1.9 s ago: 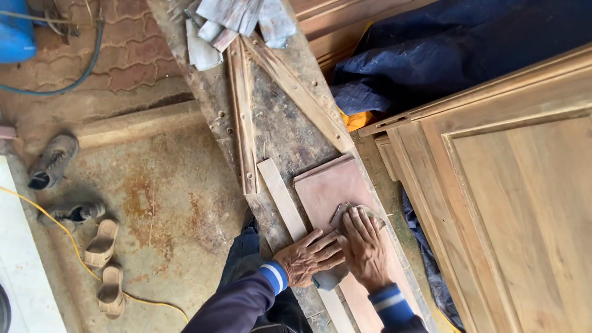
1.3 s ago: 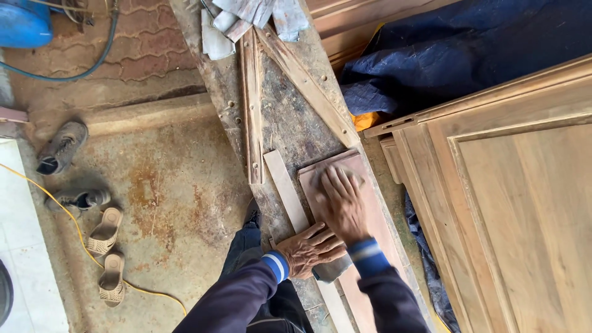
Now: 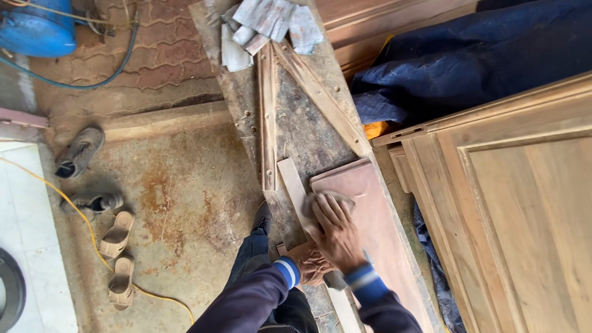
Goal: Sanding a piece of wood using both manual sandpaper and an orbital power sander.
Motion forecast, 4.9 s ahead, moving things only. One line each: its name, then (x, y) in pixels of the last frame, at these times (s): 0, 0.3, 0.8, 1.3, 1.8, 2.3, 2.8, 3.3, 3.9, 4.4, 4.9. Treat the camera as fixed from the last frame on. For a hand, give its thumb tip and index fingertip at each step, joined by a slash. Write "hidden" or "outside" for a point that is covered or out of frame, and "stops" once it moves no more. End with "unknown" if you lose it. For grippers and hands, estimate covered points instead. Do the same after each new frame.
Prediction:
worn brownish folded sandpaper: (328, 206) (329, 213) (339, 214) (361, 221) (375, 226) (402, 239) (420, 237) (428, 303) (421, 270) outside outside
blue-grey folded sandpaper: (339, 277) (337, 278) (336, 274) (338, 271) (340, 273) (351, 271) (358, 274) (367, 182) (367, 181) (363, 182) (401, 254)
left hand: (327, 273)/(342, 260) (327, 273)/(338, 258) (328, 271)/(347, 258) (325, 279)/(350, 260) (327, 285)/(356, 259) (334, 283)/(366, 265) (344, 279)/(376, 266) (358, 204)/(380, 176) (354, 205)/(379, 176) (358, 204)/(377, 175) (388, 268)/(415, 255)
right hand: (307, 227)/(314, 200) (310, 233)/(316, 206) (320, 228)/(327, 204) (341, 233)/(351, 212) (353, 234)/(367, 214) (381, 244)/(401, 230) (400, 243)/(419, 235) (409, 289)/(423, 286) (401, 253)/(418, 254) (424, 318)/(438, 320) outside

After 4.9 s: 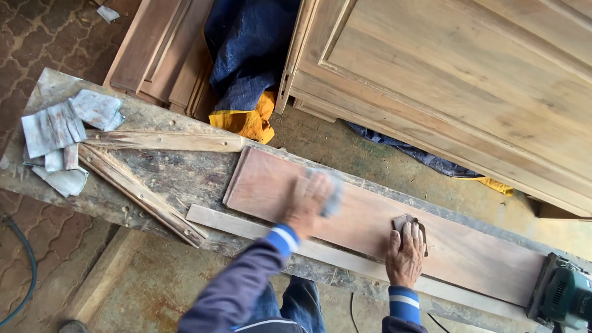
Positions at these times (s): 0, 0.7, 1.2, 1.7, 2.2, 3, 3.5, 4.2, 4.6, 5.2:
worn brownish folded sandpaper: (408, 230) (415, 227) (410, 222) (305, 171) (303, 173) (284, 163) (285, 165) (300, 179) (292, 174) (288, 167)
blue-grey folded sandpaper: (323, 191) (307, 167) (341, 187) (239, 173) (241, 172) (243, 173) stops
left hand: (325, 209)/(330, 183) (326, 188)/(318, 160) (337, 203)/(340, 177) (260, 186)/(236, 162) (260, 188)/(237, 161) (260, 190)/(238, 161) (260, 187)/(237, 160) (260, 187)/(239, 159) stops
right hand: (395, 232)/(408, 221) (398, 233)/(412, 219) (396, 233)/(408, 215) (296, 193)/(302, 166) (299, 192)/(301, 174) (283, 181)/(276, 164) (283, 184)/(274, 166) (297, 192)/(295, 174) (290, 191)/(288, 172) (281, 186)/(275, 167)

